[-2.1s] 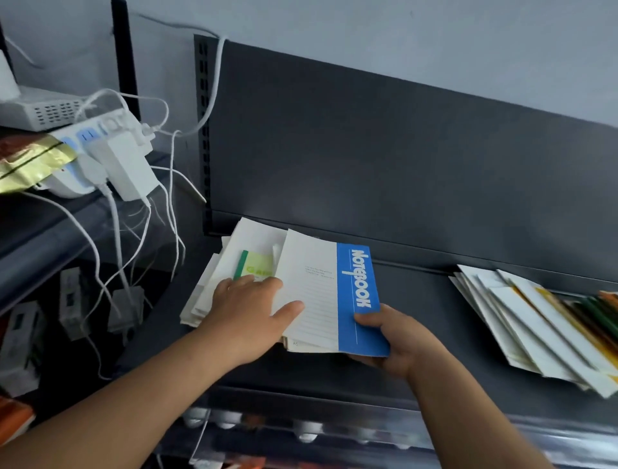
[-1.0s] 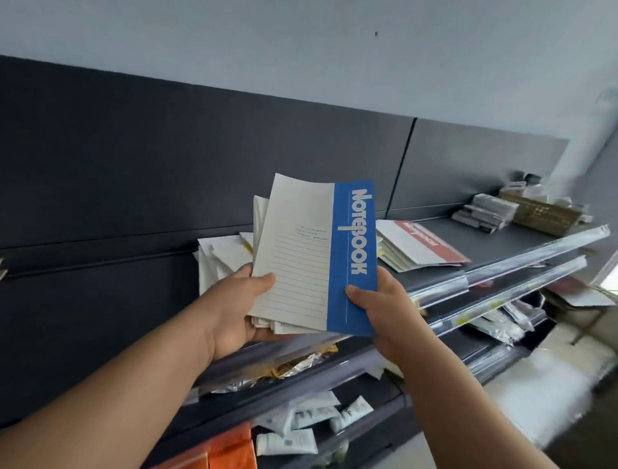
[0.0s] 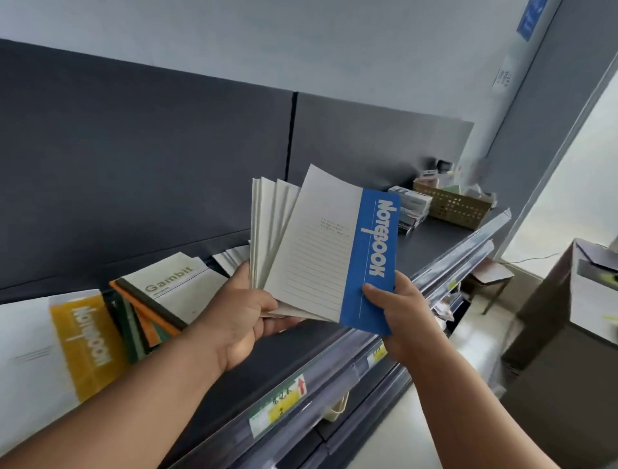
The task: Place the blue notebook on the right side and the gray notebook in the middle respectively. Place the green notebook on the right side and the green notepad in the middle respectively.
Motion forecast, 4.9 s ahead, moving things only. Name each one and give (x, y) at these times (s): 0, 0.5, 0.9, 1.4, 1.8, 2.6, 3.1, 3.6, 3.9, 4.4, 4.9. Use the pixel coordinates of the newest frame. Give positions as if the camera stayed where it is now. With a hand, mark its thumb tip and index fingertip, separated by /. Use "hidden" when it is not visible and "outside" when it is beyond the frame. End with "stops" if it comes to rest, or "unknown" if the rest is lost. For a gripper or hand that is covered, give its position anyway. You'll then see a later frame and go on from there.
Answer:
blue and white notebook: (333, 251) (314, 248) (305, 269) (313, 258) stops
stack of gray and white notebooks: (270, 237) (262, 232) (255, 235) (240, 254) (133, 285) outside outside outside stops
gray and white notebook: hidden hidden hidden hidden outside outside outside outside outside (19, 354) (19, 354)
left hand: (277, 307)/(285, 259) (261, 279)/(250, 238) (271, 288)/(253, 250) (229, 281)/(233, 262) (70, 354)/(52, 318) outside outside outside outside outside unknown
right hand: (361, 286)/(366, 270) (348, 259)/(350, 249) (337, 248)/(340, 237) (278, 264)/(271, 254) (188, 287)/(187, 271) (15, 386)/(29, 352) (22, 367)/(39, 336) (28, 369)/(33, 346) (2, 382)/(6, 341) outside unknown

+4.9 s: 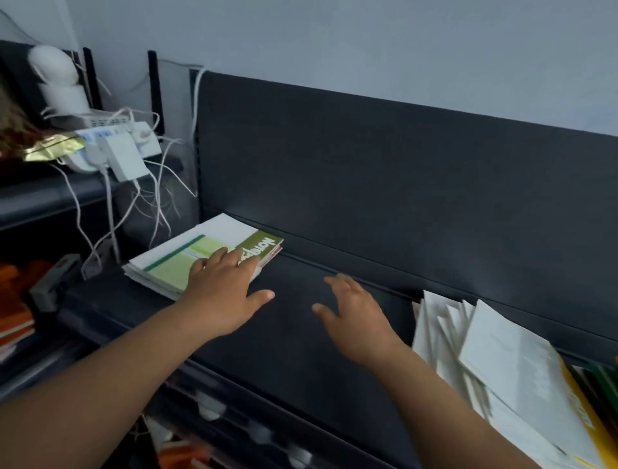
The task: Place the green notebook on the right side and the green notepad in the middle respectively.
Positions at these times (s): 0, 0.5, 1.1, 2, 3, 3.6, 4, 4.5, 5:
small green Gambit notepad: (183, 263) (183, 263) (252, 291) (319, 295) outside outside outside outside outside
olive green and white notebook: (210, 250) (210, 250) (271, 268) (336, 270) (610, 345) (565, 315) outside outside outside
gray and white notebook: hidden hidden hidden (280, 253) (569, 318) (547, 288) (601, 292) outside outside
left hand: (274, 285)/(259, 248) (189, 260)/(178, 247) (219, 280)/(219, 263) (268, 272)/(279, 268) outside (606, 368)/outside outside outside outside
right hand: (314, 302)/(325, 272) (234, 275)/(262, 266) (256, 292)/(266, 289) (337, 304)/(340, 285) outside outside outside outside outside

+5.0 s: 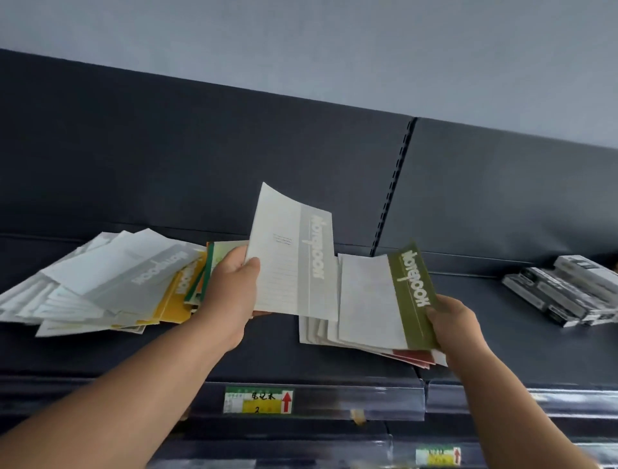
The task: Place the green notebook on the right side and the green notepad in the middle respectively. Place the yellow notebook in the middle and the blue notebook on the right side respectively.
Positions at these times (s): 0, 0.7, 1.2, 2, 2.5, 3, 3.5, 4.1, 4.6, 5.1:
gray and white notebook: (293, 256) (192, 259) (100, 273) (96, 260) (96, 260) (96, 260) (96, 260) (96, 260) (96, 260) hidden
yellow and white notebook: outside outside outside outside outside outside outside outside outside (2, 322)
blue and white notebook: outside outside outside outside outside outside outside outside (3, 240) (97, 270)
left hand: (253, 254)/(272, 246) (117, 262)/(142, 254) outside outside outside outside outside outside outside outside
right hand: (433, 314)/(428, 301) (213, 283)/(224, 258) (105, 283)/(125, 259) outside outside outside outside outside outside (23, 371)/(23, 339)

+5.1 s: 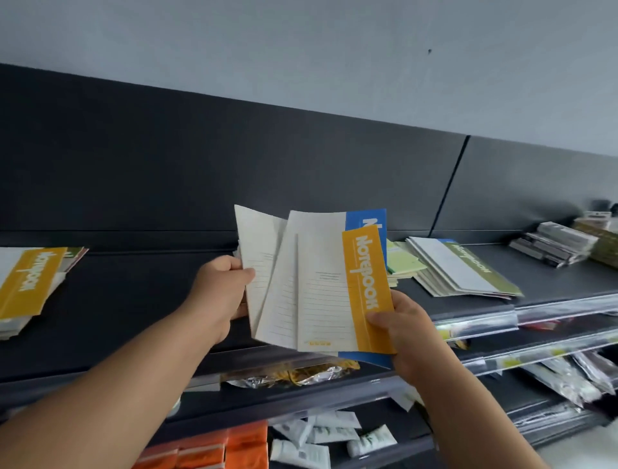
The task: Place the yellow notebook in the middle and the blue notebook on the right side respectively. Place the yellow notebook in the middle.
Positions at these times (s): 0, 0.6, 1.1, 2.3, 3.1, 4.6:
yellow and white notebook: (343, 290) (369, 259) (296, 234) (294, 266) stops
blue and white notebook: (319, 261) (350, 235) (277, 206) (378, 191) (487, 260) hidden
gray and white notebook: (259, 251) (278, 262) hidden hidden (372, 256) hidden
left hand: (249, 272)/(256, 271) (260, 250)/(259, 253) (246, 230)/(256, 226) (335, 212)/(343, 202) (463, 257)/(442, 241) outside
right hand: (369, 316)/(362, 297) (389, 282)/(386, 265) (312, 249)/(312, 240) (415, 234)/(402, 218) (505, 275)/(504, 264) (87, 313)/(107, 280)

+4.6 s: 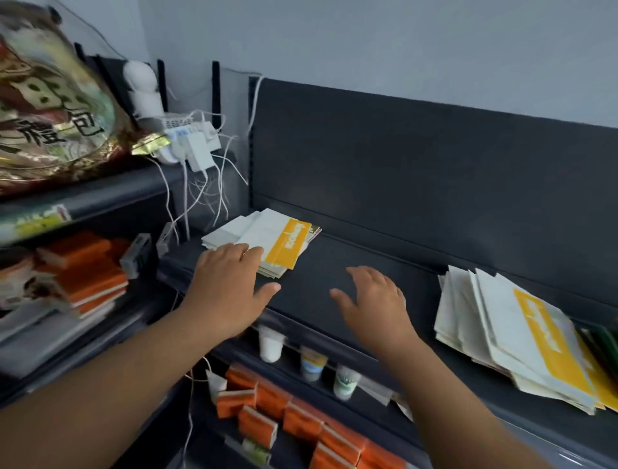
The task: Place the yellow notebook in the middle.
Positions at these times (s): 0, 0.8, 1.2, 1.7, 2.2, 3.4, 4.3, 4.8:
yellow and white notebook: (275, 238) (275, 238) (272, 241) (288, 247) (312, 244) (482, 290) (556, 339) (568, 377)
gray and white notebook: hidden hidden hidden (249, 225) (265, 224) (397, 241) (425, 250) (475, 282)
yellow and white notebook: hidden hidden hidden (237, 217) (258, 218) (387, 224) (397, 197) (457, 209)
yellow and white notebook: hidden hidden hidden hidden hidden (442, 223) (471, 217) (541, 248)
gray and white notebook: hidden (275, 277) (275, 277) (291, 281) (299, 282) (439, 342) (500, 253) (571, 301)
left hand: (281, 276)/(264, 241) (235, 232)/(226, 228) (249, 230)/(235, 219) (255, 239)/(249, 225) (267, 231)/(267, 232) (410, 276)/(427, 284) (399, 241)/(402, 232) (443, 257)/(452, 248)
right hand: (333, 287)/(347, 265) (282, 243)/(298, 241) (285, 239)/(317, 240) (291, 247)/(316, 255) (310, 257)/(316, 251) (478, 309)/(487, 302) (575, 346)/(597, 342) (583, 279)/(566, 290)

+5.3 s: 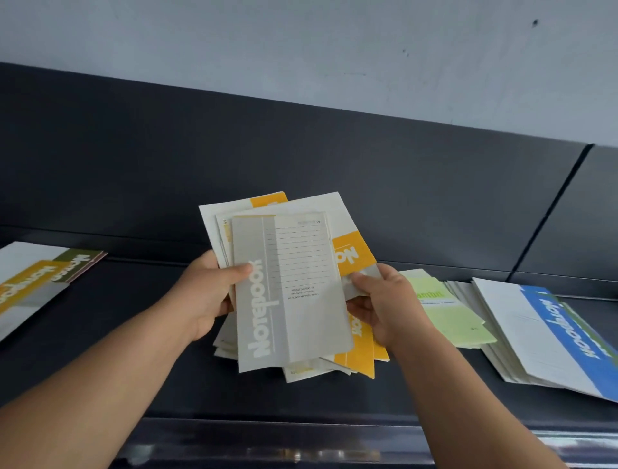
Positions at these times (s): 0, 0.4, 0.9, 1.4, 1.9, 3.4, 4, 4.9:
gray and white notebook: (292, 290) (286, 289) (262, 284) (258, 277) (255, 273) hidden hidden (244, 322)
yellow and white notebook: (243, 206) (254, 206) (215, 227) (205, 214) (191, 215) (249, 281) (263, 282) (349, 256)
yellow and white notebook: (333, 232) (332, 230) (337, 230) (350, 226) (388, 206) (313, 291) (324, 262) (392, 217)
gray and white notebook: (359, 283) (354, 282) (355, 277) (364, 271) (386, 251) (308, 335) (325, 317) (292, 317)
yellow and white notebook: (224, 237) (236, 225) (318, 284) (316, 295) (304, 307) hidden hidden hidden
left hand: (252, 266)/(254, 251) (251, 261)/(258, 250) (223, 264)/(229, 255) (222, 254)/(218, 242) (219, 248)/(213, 239) (224, 248)/(232, 262) (236, 255)/(238, 269) (254, 299)/(244, 301)
right hand: (350, 273)/(351, 266) (357, 252)/(357, 262) (373, 254)/(370, 254) (394, 250)/(393, 247) (427, 236)/(427, 235) (337, 281)/(340, 281) (350, 260)/(346, 257) (384, 254)/(386, 250)

